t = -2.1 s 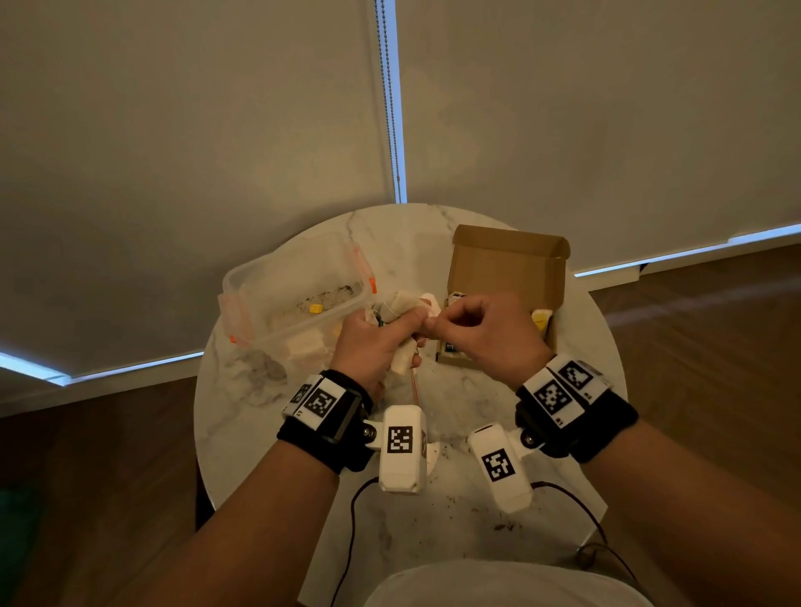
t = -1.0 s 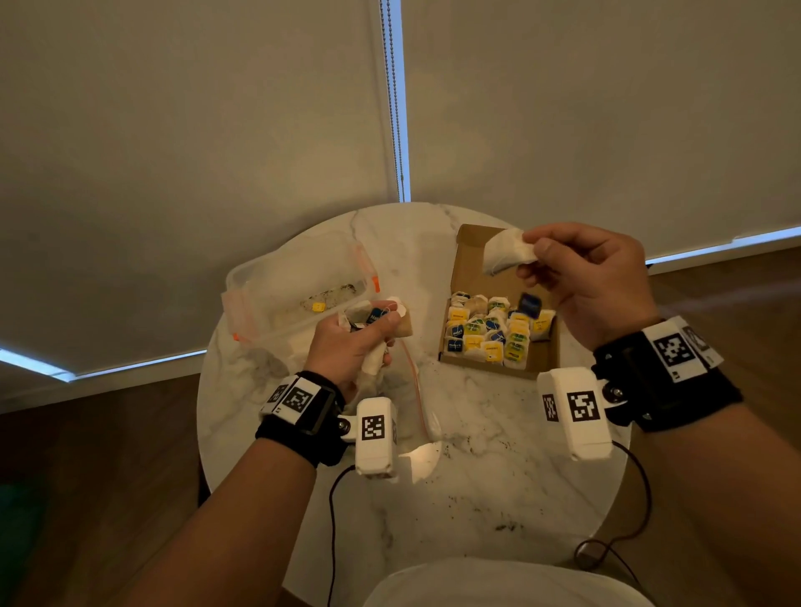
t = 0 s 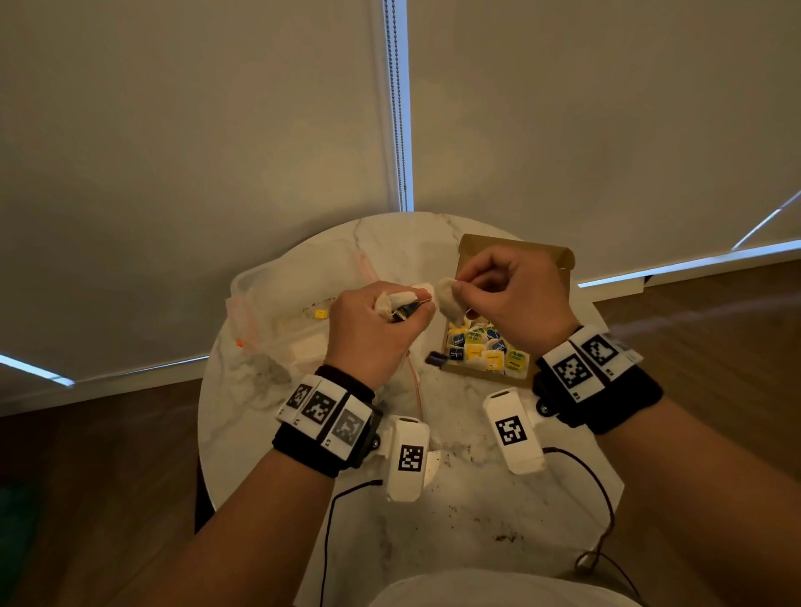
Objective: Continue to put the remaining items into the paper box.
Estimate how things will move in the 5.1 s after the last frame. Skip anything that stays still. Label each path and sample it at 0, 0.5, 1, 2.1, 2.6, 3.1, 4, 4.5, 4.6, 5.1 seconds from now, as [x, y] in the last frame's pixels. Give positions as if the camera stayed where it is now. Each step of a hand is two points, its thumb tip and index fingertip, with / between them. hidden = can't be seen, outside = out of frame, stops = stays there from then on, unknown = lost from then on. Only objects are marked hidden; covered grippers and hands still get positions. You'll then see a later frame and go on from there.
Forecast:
bunch of tea bags: [398, 304] [396, 301] [380, 300] [382, 276] [385, 279] [388, 317] [384, 329] [394, 332] [394, 329] [403, 323]
tea bag with blue tag: [448, 300] [432, 313] [431, 311] [435, 285] [445, 292] [440, 336] [427, 344] [439, 343] [439, 347] [444, 330]
left hand: [428, 303]/[422, 294] [430, 297]/[424, 291] [417, 299]/[412, 292] [419, 277]/[416, 273] [425, 283]/[423, 277] [425, 324]/[424, 318] [420, 337]/[419, 328] [440, 345]/[432, 331] [439, 344]/[427, 326] [444, 337]/[435, 311]
right hand: [454, 285]/[460, 281] [439, 294]/[434, 279] [441, 293]/[438, 293] [443, 374]/[421, 366] [443, 347]/[437, 345] [460, 290]/[458, 281] [473, 327]/[472, 323] [450, 326]/[446, 316] [449, 333]/[443, 323] [452, 325]/[447, 320]

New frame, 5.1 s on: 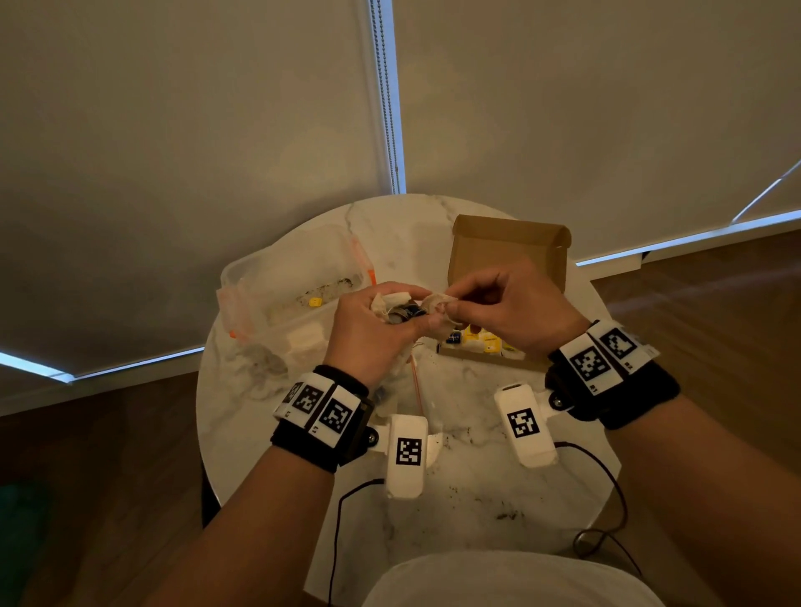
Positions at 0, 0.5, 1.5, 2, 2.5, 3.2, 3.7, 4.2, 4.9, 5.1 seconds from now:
bunch of tea bags: [397, 307] [416, 294] [409, 304] [395, 340] [397, 353] [386, 350] [392, 339] [398, 327] [395, 331] [387, 328]
tea bag with blue tag: [438, 313] [539, 317] [531, 312] [538, 323] stops
tea bag with blue tag: hidden hidden hidden [405, 348] [433, 316] [462, 313] [476, 307] [434, 307] [410, 353] [412, 360]
left hand: [440, 320]/[429, 294] [449, 300]/[445, 289] [439, 307]/[434, 297] [380, 300]/[413, 309] [381, 317]/[409, 325] [387, 327]/[402, 326] [375, 347]/[392, 308] [412, 321]/[406, 298] [404, 320]/[399, 300] [386, 316]/[381, 296]
right hand: [447, 307]/[442, 302] [540, 308]/[545, 309] [526, 309]/[523, 306] [419, 351]/[411, 339] [446, 302]/[437, 298] [474, 286]/[461, 289] [482, 286]/[474, 285] [432, 295]/[429, 291] [415, 357]/[407, 349] [424, 354]/[419, 347]

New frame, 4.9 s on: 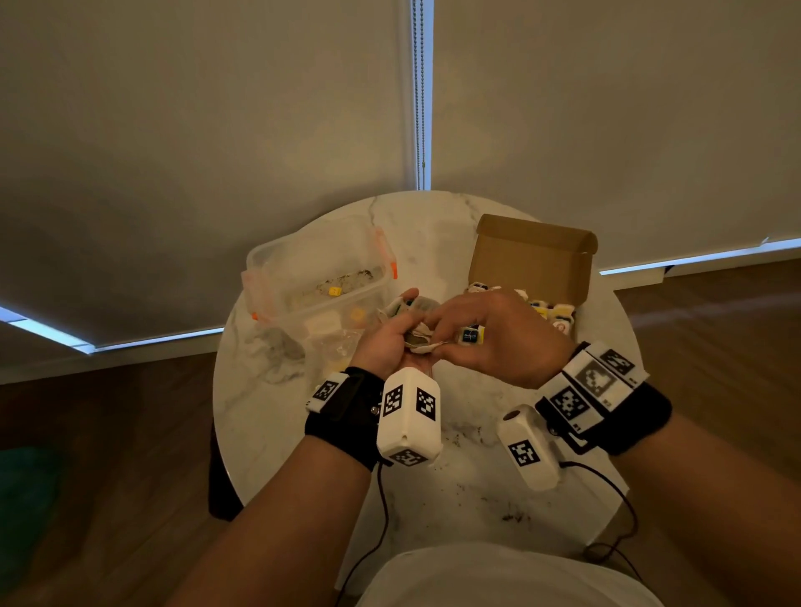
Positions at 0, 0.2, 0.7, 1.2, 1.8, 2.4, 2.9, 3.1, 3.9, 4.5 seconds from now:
bunch of tea bags: [417, 324] [408, 321] [402, 326] [397, 332] [404, 313] [403, 309] [405, 309] [404, 313] [399, 316] [389, 329]
tea bag with blue tag: [432, 347] [434, 353] [484, 306] [498, 282] [462, 324] [475, 329] [472, 338] [476, 331] [477, 312] [457, 309]
left hand: [426, 314]/[422, 293] [408, 309]/[405, 289] [400, 321]/[408, 294] [399, 321]/[411, 306] [413, 291]/[420, 281] [414, 288]/[420, 280] [417, 291]/[422, 283] [415, 293]/[421, 286] [435, 311]/[430, 308] [425, 327]/[419, 321]
right hand: [436, 350]/[429, 342] [447, 348]/[442, 341] [500, 300]/[499, 290] [506, 269]/[508, 269] [441, 319]/[436, 318] [443, 331]/[440, 331] [447, 345]/[439, 343] [446, 336]/[439, 334] [449, 309]/[442, 306] [451, 295]/[450, 299]

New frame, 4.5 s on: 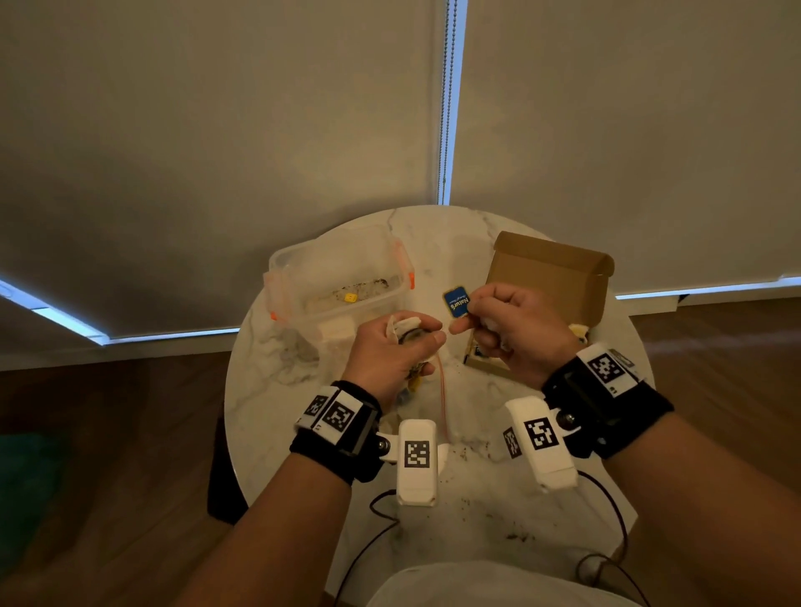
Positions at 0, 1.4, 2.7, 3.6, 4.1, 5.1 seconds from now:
bunch of tea bags: [408, 335] [419, 307] [394, 259] [398, 233] [399, 245] [403, 281]
tea bag with blue tag: [476, 320] [469, 301] [442, 276] [450, 251] [451, 263] [455, 298]
left hand: [443, 336]/[438, 330] [452, 307]/[456, 297] [429, 255]/[428, 265] [433, 229]/[434, 237] [437, 241]/[438, 248] [437, 277]/[444, 283]
right hand: [470, 307]/[470, 310] [466, 286]/[473, 286] [466, 292]/[469, 292] [463, 356]/[441, 347] [461, 329]/[456, 328] [465, 291]/[461, 272]

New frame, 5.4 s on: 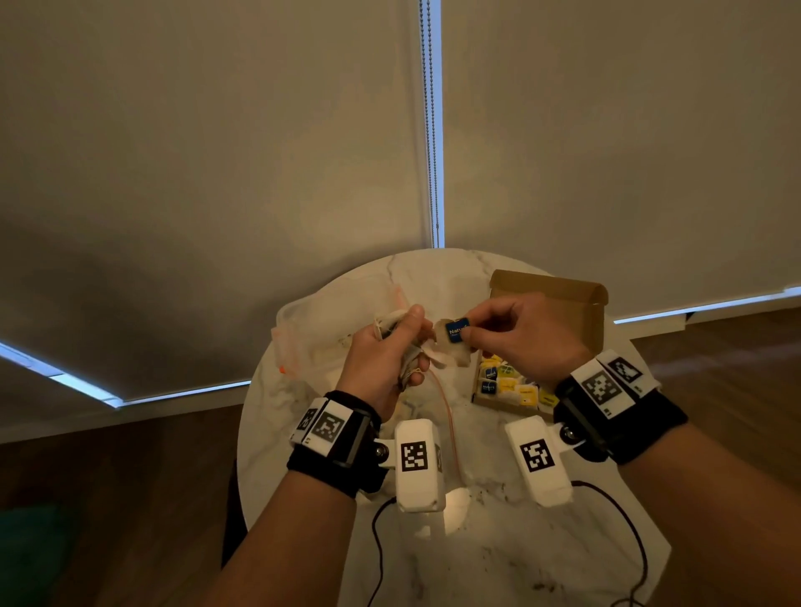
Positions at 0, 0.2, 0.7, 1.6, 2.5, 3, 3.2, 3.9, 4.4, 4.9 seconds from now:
bunch of tea bags: [400, 338] [407, 343] [409, 328] [373, 338] [382, 318] [383, 315] [380, 315] [381, 309] stops
tea bag with blue tag: [452, 340] [447, 344] [451, 327] [398, 330] [412, 299] [409, 296] [407, 296] [406, 286] stops
left hand: [417, 307]/[432, 329] [419, 305]/[440, 333] [431, 297]/[450, 316] [386, 316]/[396, 322] [384, 289]/[403, 288] [379, 286]/[400, 284] [376, 286]/[396, 284] [377, 280]/[397, 279] [384, 277]/[403, 276] [383, 276]/[403, 275]
right hand: [464, 332]/[458, 329] [456, 332]/[458, 321] [460, 309]/[466, 295] [456, 358]/[451, 369] [412, 365]/[413, 366] [411, 369]/[409, 366] [413, 373]/[413, 358] [418, 373]/[425, 367] [423, 360]/[422, 354] [428, 353]/[422, 351]

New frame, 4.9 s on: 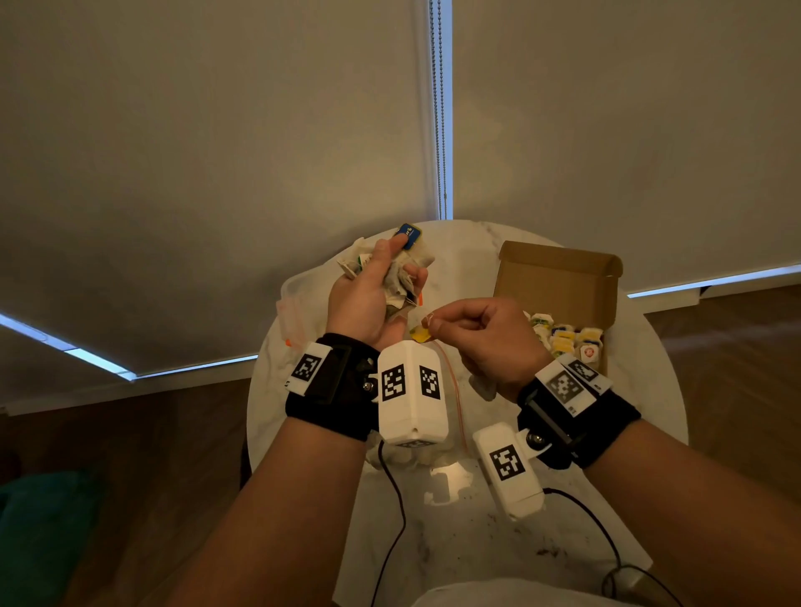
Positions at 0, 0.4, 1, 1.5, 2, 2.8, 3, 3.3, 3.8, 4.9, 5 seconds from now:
bunch of tea bags: [389, 275] [379, 270] [378, 263] [385, 276] [386, 295] [420, 324] [424, 326] [421, 324] [417, 322] [448, 303] [447, 303]
tea bag with blue tag: [417, 250] [410, 247] [412, 239] [414, 252] [405, 275] [463, 322] [464, 317] [464, 314] [479, 319] [585, 338] [584, 361]
left hand: [388, 243]/[409, 243] [382, 241]/[398, 241] [383, 231]/[403, 232] [388, 242]/[406, 242] [387, 268]/[401, 269] [452, 307]/[461, 310] [458, 322]/[462, 312] [465, 322]/[458, 308] [454, 315]/[457, 316] [480, 298]/[477, 301] [478, 301]/[474, 300]
right hand: [436, 324]/[430, 322] [426, 334]/[429, 330] [423, 322]/[422, 313] [407, 331]/[406, 321] [435, 324]/[431, 328] [454, 291]/[453, 294] [473, 291]/[445, 273] [468, 312]/[447, 279] [485, 290]/[483, 277] [591, 328]/[590, 327] [588, 350]/[588, 350]

